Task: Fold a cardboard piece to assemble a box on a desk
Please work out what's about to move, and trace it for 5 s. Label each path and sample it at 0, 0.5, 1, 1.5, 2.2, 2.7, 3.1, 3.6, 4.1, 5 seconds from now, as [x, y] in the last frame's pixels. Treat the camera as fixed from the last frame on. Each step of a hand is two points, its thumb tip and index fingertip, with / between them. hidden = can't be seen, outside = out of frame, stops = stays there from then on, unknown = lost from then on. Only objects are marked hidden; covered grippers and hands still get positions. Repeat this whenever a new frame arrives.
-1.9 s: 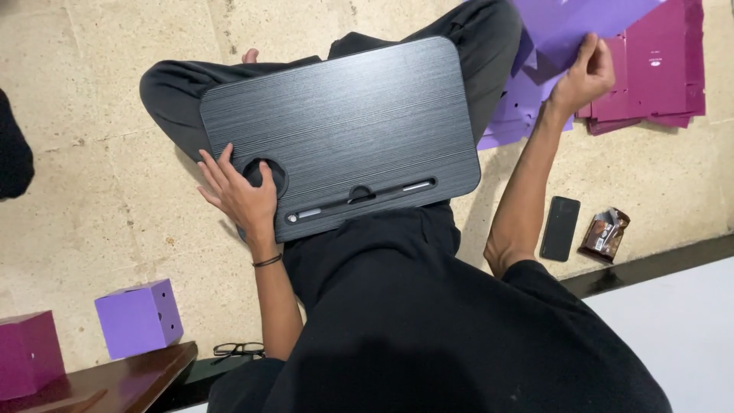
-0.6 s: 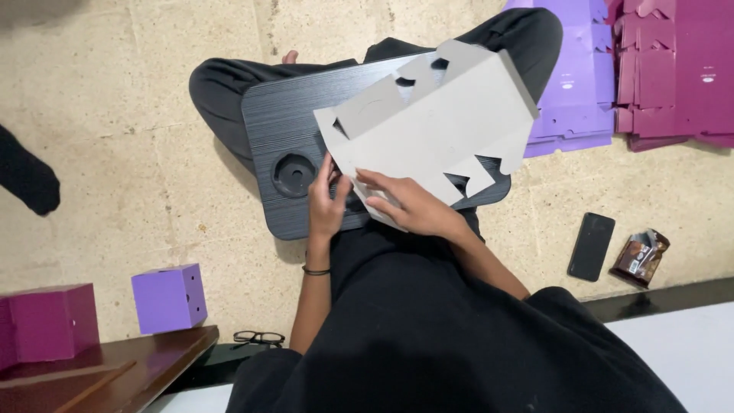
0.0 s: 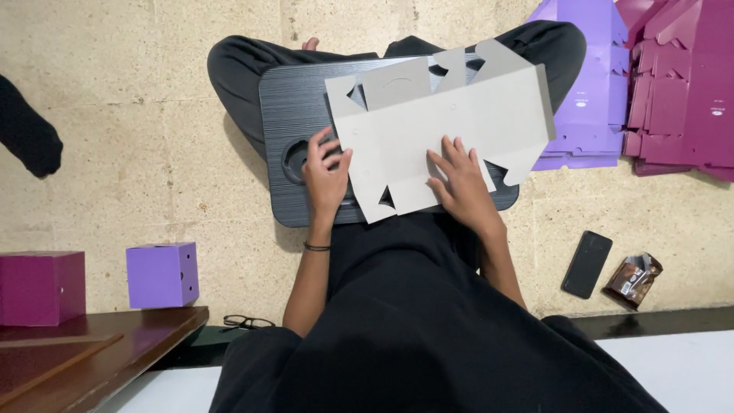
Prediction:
purple and grey cardboard box blank: [436, 126] [450, 115] [438, 118] stops
left hand: [347, 152]/[327, 129] [346, 163]/[355, 137] [387, 168]/[387, 136] [385, 173]/[383, 142] [388, 169]/[383, 151] [385, 170]/[378, 155] [384, 171]/[377, 158] [386, 169]/[376, 158] [362, 116]/[342, 83] [366, 112]/[345, 77]
right hand: [428, 179]/[428, 153] [424, 160]/[432, 129] [409, 165]/[399, 141] [366, 144]/[356, 119] [361, 110]/[351, 90] [346, 94]/[362, 92] [354, 97]/[372, 100] [363, 130]/[373, 129] [361, 138]/[379, 140] [363, 147]/[380, 149]

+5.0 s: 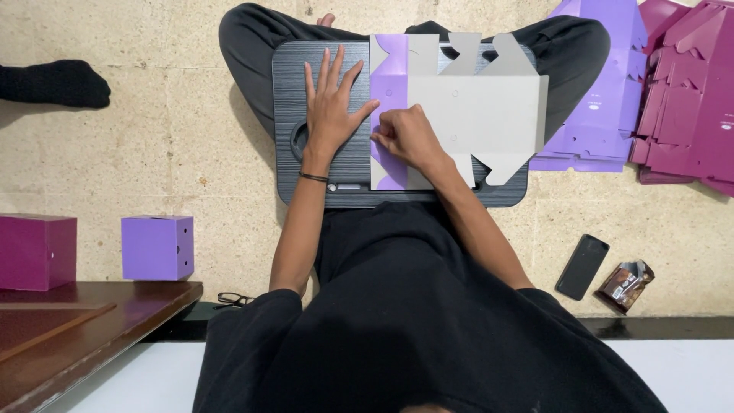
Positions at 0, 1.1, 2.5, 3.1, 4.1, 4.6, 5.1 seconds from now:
left hand: [380, 100]/[362, 61] [378, 101]/[378, 80] [376, 97]/[377, 69] [383, 90]/[380, 73] [393, 83]/[381, 79] [388, 113]/[388, 72] [387, 87]/[376, 62]
right hand: [374, 136]/[391, 139] [370, 157]/[386, 157] [373, 132]/[385, 132] [376, 161]/[387, 156] [382, 162]/[391, 158] [380, 135]/[394, 139] [371, 171]/[385, 169]

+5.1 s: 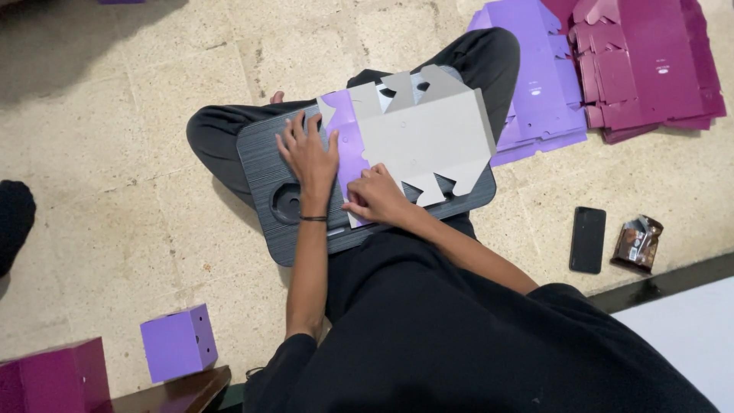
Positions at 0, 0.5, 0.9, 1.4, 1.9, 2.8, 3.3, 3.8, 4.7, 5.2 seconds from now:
purple and grey cardboard box blank: [408, 142] [409, 149] [403, 155] [388, 159] [387, 158] [310, 177] [305, 181] stops
left hand: [336, 133]/[320, 117] [367, 201]/[360, 177] [372, 199]/[353, 184] [345, 197]/[328, 181] [317, 196]/[307, 179] [309, 191]/[287, 169] [394, 171]/[396, 144] [407, 177]/[394, 144] stops
right hand: [344, 208]/[356, 203] [370, 218]/[373, 209] [461, 157]/[470, 143] [450, 166]/[472, 143] [447, 165]/[471, 141] [390, 169]/[409, 138] [397, 165]/[392, 147] [399, 131]/[403, 127] [390, 120]/[399, 125] [393, 125]/[398, 131]

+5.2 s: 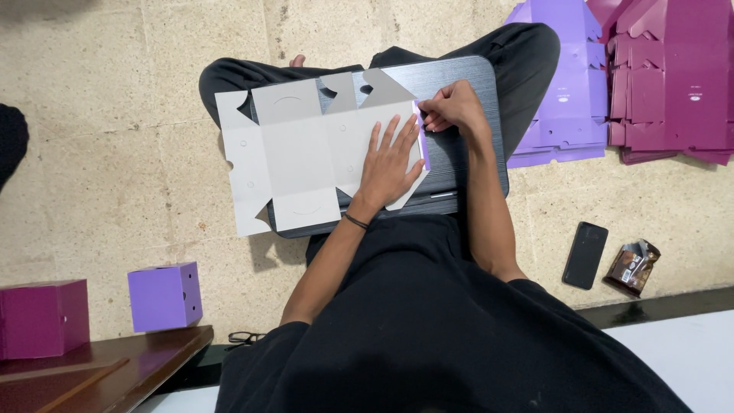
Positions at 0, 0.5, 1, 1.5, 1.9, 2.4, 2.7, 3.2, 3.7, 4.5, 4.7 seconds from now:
left hand: [425, 161]/[420, 126] [425, 160]/[421, 126] [424, 159]/[419, 125] [422, 160]/[418, 123] [422, 159]/[419, 123] [421, 156]/[419, 120] [421, 143]/[419, 108] [420, 134]/[419, 101] [423, 154]/[416, 103] [426, 167]/[418, 108] [426, 168]/[418, 109]
right hand: [422, 107]/[426, 114] [422, 103]/[424, 112] [422, 109]/[426, 119] [425, 132]/[430, 141] [428, 149]/[434, 158] [431, 171]/[439, 178] [432, 171]/[439, 180] [434, 178]/[440, 184] [432, 162]/[438, 169] [424, 145]/[433, 153] [423, 136]/[431, 142]

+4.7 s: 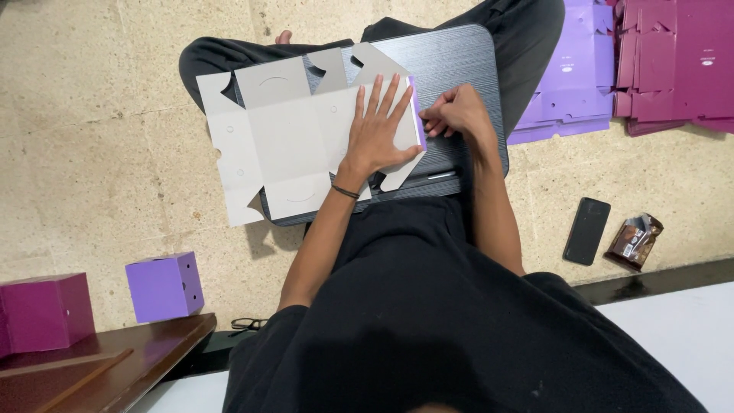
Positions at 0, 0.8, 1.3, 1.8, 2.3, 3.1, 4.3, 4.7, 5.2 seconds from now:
left hand: [423, 148]/[412, 86] [423, 148]/[412, 86] [423, 148]/[410, 86] [423, 148]/[411, 86] [423, 148]/[411, 87] [424, 148]/[409, 86] [427, 146]/[408, 86] [417, 146]/[408, 91] [368, 153]/[388, 129]
right hand: [418, 115]/[427, 121] [416, 83]/[418, 90] [409, 82]/[427, 97] [414, 104]/[431, 121] [420, 118]/[437, 130] [403, 108]/[418, 49] [423, 138]/[443, 145] [435, 160]/[428, 148] [415, 153]/[422, 151]

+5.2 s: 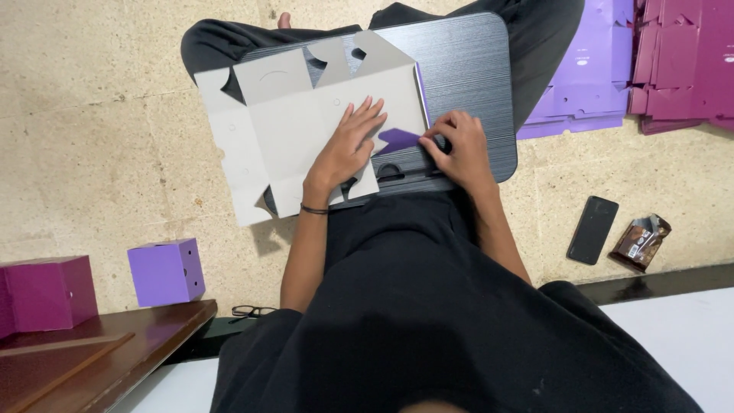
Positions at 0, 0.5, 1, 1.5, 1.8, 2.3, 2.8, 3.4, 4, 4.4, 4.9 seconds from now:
purple and grey cardboard box blank: [314, 124] [319, 131] [329, 129] [333, 136] [332, 136] [338, 136] stops
left hand: [371, 139]/[392, 114] [396, 130]/[390, 102] [413, 115]/[402, 101] [408, 145]/[400, 95] [431, 241]/[428, 181] [410, 142]/[427, 119] [409, 135]/[420, 116] [406, 133]/[420, 117] [390, 128]/[420, 115] [390, 129]/[419, 114] [395, 119]/[393, 87]
right hand: [419, 140]/[427, 139] [427, 120]/[440, 116] [436, 116]/[445, 110] [438, 99]/[446, 78] [442, 86]/[442, 80] [449, 96]/[450, 91] [457, 104]/[468, 114] [450, 112]/[458, 121] [416, 135]/[424, 143] [407, 142]/[416, 148] [459, 98]/[469, 95]

